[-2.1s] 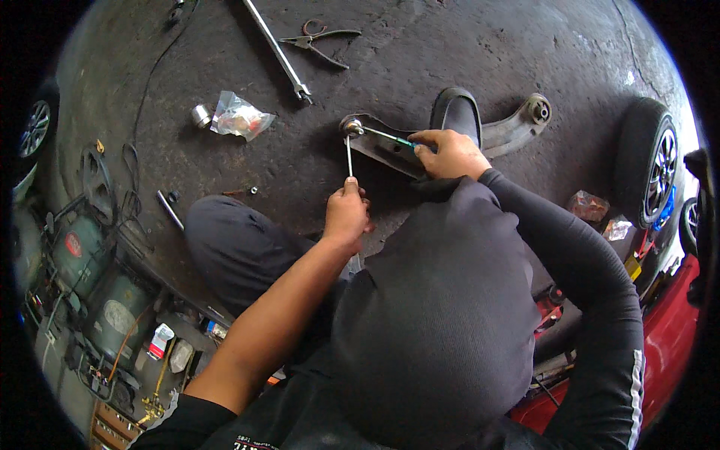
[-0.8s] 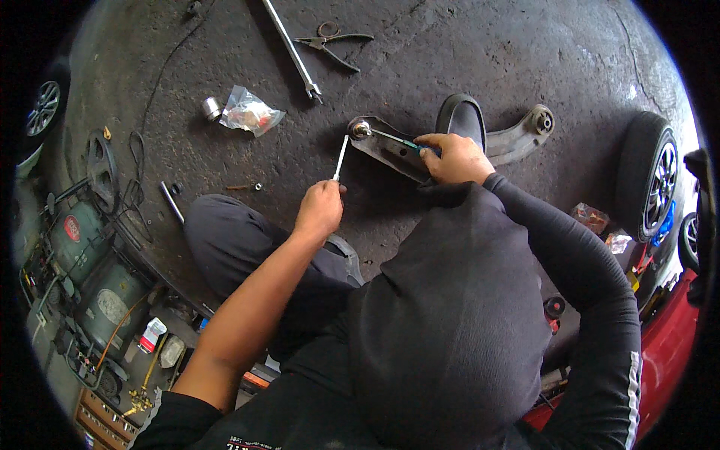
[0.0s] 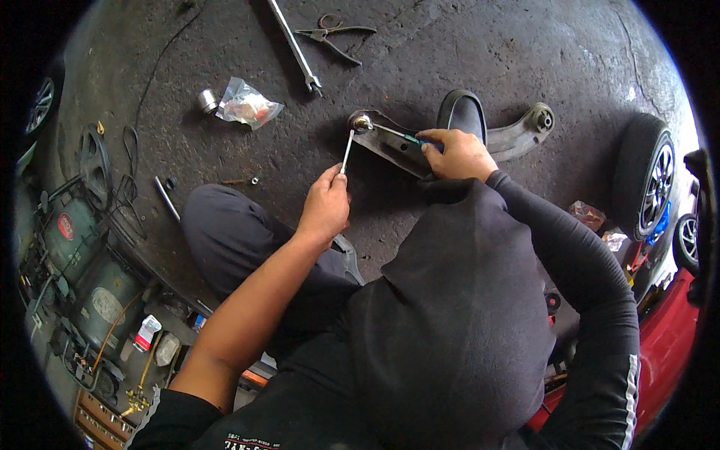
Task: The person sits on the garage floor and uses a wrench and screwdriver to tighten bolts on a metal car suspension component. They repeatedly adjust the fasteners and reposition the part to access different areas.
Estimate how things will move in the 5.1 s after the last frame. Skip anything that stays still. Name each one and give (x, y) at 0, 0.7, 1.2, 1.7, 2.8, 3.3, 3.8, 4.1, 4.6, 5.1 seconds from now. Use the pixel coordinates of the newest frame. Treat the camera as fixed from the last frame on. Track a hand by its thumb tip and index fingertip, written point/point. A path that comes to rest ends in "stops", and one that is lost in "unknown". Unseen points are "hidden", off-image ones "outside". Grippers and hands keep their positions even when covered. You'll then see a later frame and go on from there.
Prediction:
flat screwdriver with grey-black handle: (343, 168) (351, 160) (347, 157) (335, 152) (337, 142) (348, 136) (335, 139) (339, 137) (336, 141) (344, 134)
left hand: (343, 175)/(347, 167) (351, 162)/(357, 163) (344, 164)/(352, 167) (334, 155)/(333, 151) (334, 152)/(334, 154) (345, 154)/(345, 155) (332, 151)/(329, 153) (335, 149)/(333, 151) (332, 151)/(330, 153) (340, 161)/(336, 160)

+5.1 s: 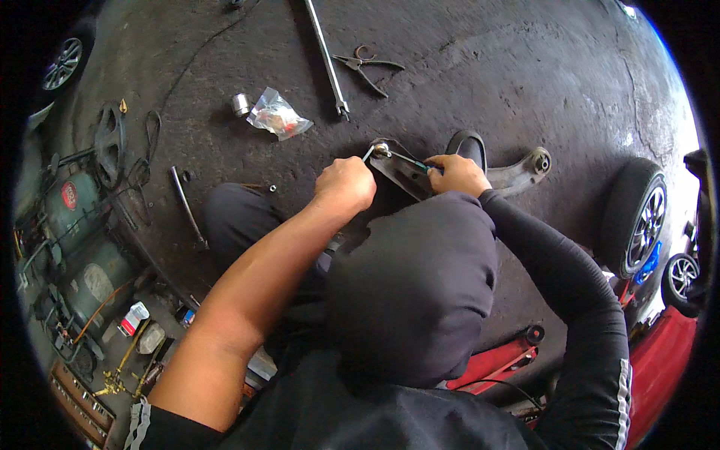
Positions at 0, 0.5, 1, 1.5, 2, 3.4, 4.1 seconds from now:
flat screwdriver with grey-black handle: (364, 157) (353, 141) (352, 154) (352, 163) (348, 169) (364, 136) (352, 152)
left hand: (359, 182)/(354, 180) (359, 164)/(352, 164) (348, 165)/(337, 155) (349, 170)/(339, 164) (344, 181)/(334, 166) (391, 133)/(375, 148) (373, 147)/(366, 141)

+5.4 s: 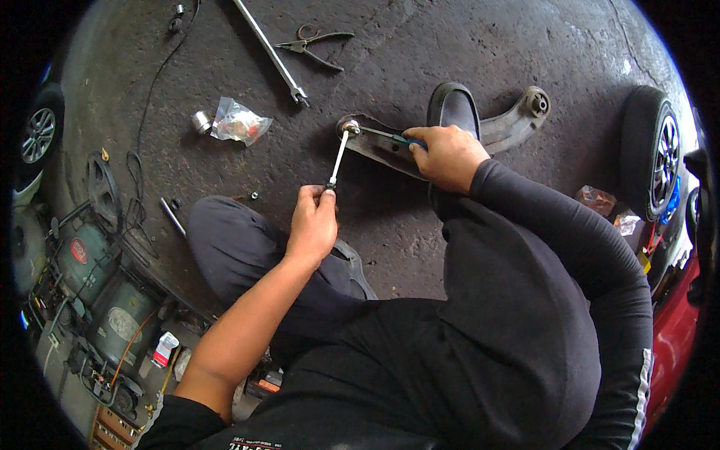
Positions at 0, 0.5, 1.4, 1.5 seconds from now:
flat screwdriver with grey-black handle: (333, 179) (344, 167) (348, 166) (347, 163)
left hand: (329, 190)/(327, 188) (344, 176)/(347, 174) (346, 172)/(346, 171) (347, 170)/(346, 169)

